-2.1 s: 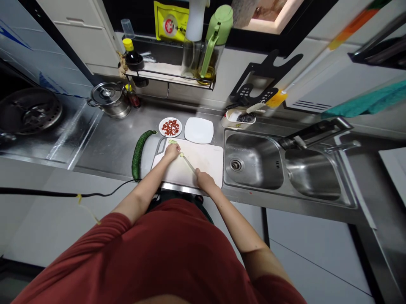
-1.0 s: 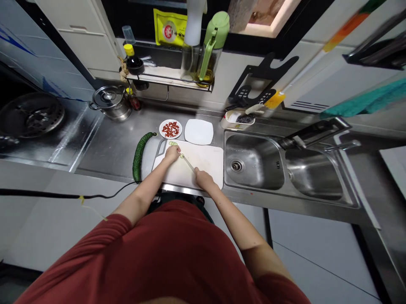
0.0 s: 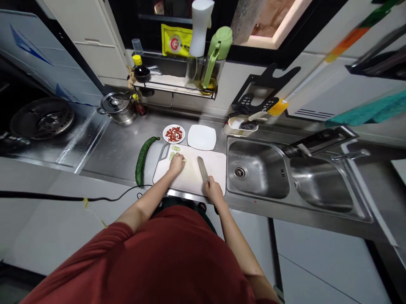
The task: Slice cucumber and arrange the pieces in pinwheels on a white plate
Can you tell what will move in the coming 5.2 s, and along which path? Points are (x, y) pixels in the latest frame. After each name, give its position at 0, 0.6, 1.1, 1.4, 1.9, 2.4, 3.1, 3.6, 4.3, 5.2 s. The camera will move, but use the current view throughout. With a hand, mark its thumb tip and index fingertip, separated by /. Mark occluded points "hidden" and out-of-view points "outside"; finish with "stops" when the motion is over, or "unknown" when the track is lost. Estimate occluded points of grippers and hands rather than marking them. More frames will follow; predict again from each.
kitchen knife: (205, 175) (206, 173) (206, 173) (206, 173) (206, 172) (206, 173) (206, 173) (202, 174) (196, 177) (195, 177)
thin cucumber slice: (184, 160) (179, 161) (171, 158) (171, 158) (171, 158) (171, 158) (171, 158) (171, 158) hidden hidden
thin cucumber slice: (178, 149) (178, 149) (178, 149) (178, 149) (178, 149) (178, 148) (186, 160) stops
left hand: (184, 161)/(185, 160) (180, 162)/(179, 163) (170, 161)/(171, 161) (169, 161)/(170, 160) (171, 158)/(172, 155) (178, 150)/(179, 147) (186, 160)/(185, 159) (184, 161)/(185, 159) stops
right hand: (207, 182)/(207, 181) (208, 181)/(209, 180) (209, 181)/(209, 180) (208, 181)/(210, 180) (208, 181)/(210, 180) (209, 181)/(209, 180) (208, 181)/(209, 180) (206, 183)/(206, 181) (201, 185)/(201, 183) (202, 187)/(200, 184)

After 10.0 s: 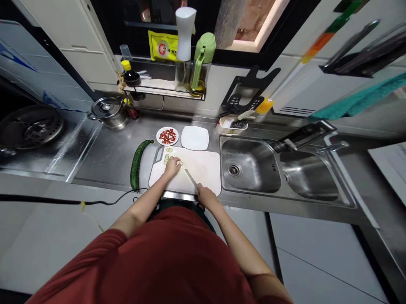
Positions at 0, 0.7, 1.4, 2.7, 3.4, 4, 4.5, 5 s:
kitchen knife: (194, 182) (197, 173) (202, 173) (202, 173) (202, 173) (202, 172) (201, 173) (197, 174)
thin cucumber slice: (181, 163) (181, 164) (180, 162) (166, 163) hidden hidden hidden (164, 164)
thin cucumber slice: (171, 150) (171, 150) (171, 150) (171, 150) (171, 150) (170, 149) (181, 161) (181, 163)
left hand: (179, 164)/(180, 161) (180, 165)/(181, 162) (180, 164)/(181, 163) (164, 166)/(164, 164) (167, 156)/(167, 153) (170, 151)/(171, 150) (179, 161)/(180, 160) (177, 163)/(180, 161)
right hand: (200, 193)/(198, 190) (199, 182)/(201, 178) (205, 181)/(206, 179) (204, 181)/(206, 181) (204, 182)/(206, 181) (205, 181)/(206, 181) (204, 181)/(205, 181) (201, 183)/(202, 182)

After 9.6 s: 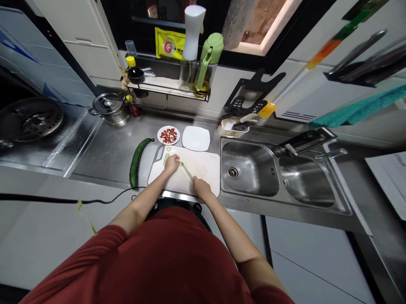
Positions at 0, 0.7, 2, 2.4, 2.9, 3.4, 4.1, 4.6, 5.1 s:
kitchen knife: (190, 176) (190, 175) (202, 175) stops
thin cucumber slice: (181, 164) (181, 164) (181, 163) (181, 163) (177, 167) (165, 166) stops
left hand: (178, 162)/(179, 159) (178, 162)/(179, 159) (180, 164)/(181, 162) (180, 164)/(181, 163) (176, 166)/(177, 164) (163, 166)/(163, 163) (163, 162)/(164, 159) (166, 151)/(167, 148) (168, 150)/(169, 147)
right hand: (198, 184)/(194, 181) (197, 184)/(194, 181) (205, 183)/(206, 183) (210, 181)/(212, 178) (206, 181)/(208, 178) (206, 180)/(208, 177) (206, 180)/(208, 178) stops

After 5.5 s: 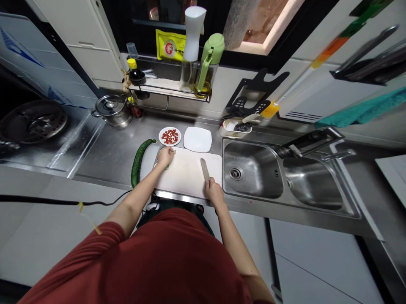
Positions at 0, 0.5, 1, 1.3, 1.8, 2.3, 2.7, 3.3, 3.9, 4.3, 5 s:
kitchen knife: (206, 175) (205, 175) (202, 175) (195, 178) (192, 179) stops
thin cucumber slice: (174, 152) (183, 165) stops
left hand: (173, 153)/(173, 152) (182, 165)/(182, 164) stops
right hand: (207, 181)/(209, 182) (207, 182)/(209, 182) (204, 182)/(205, 181) (198, 185)/(199, 184) (197, 187)/(197, 187) stops

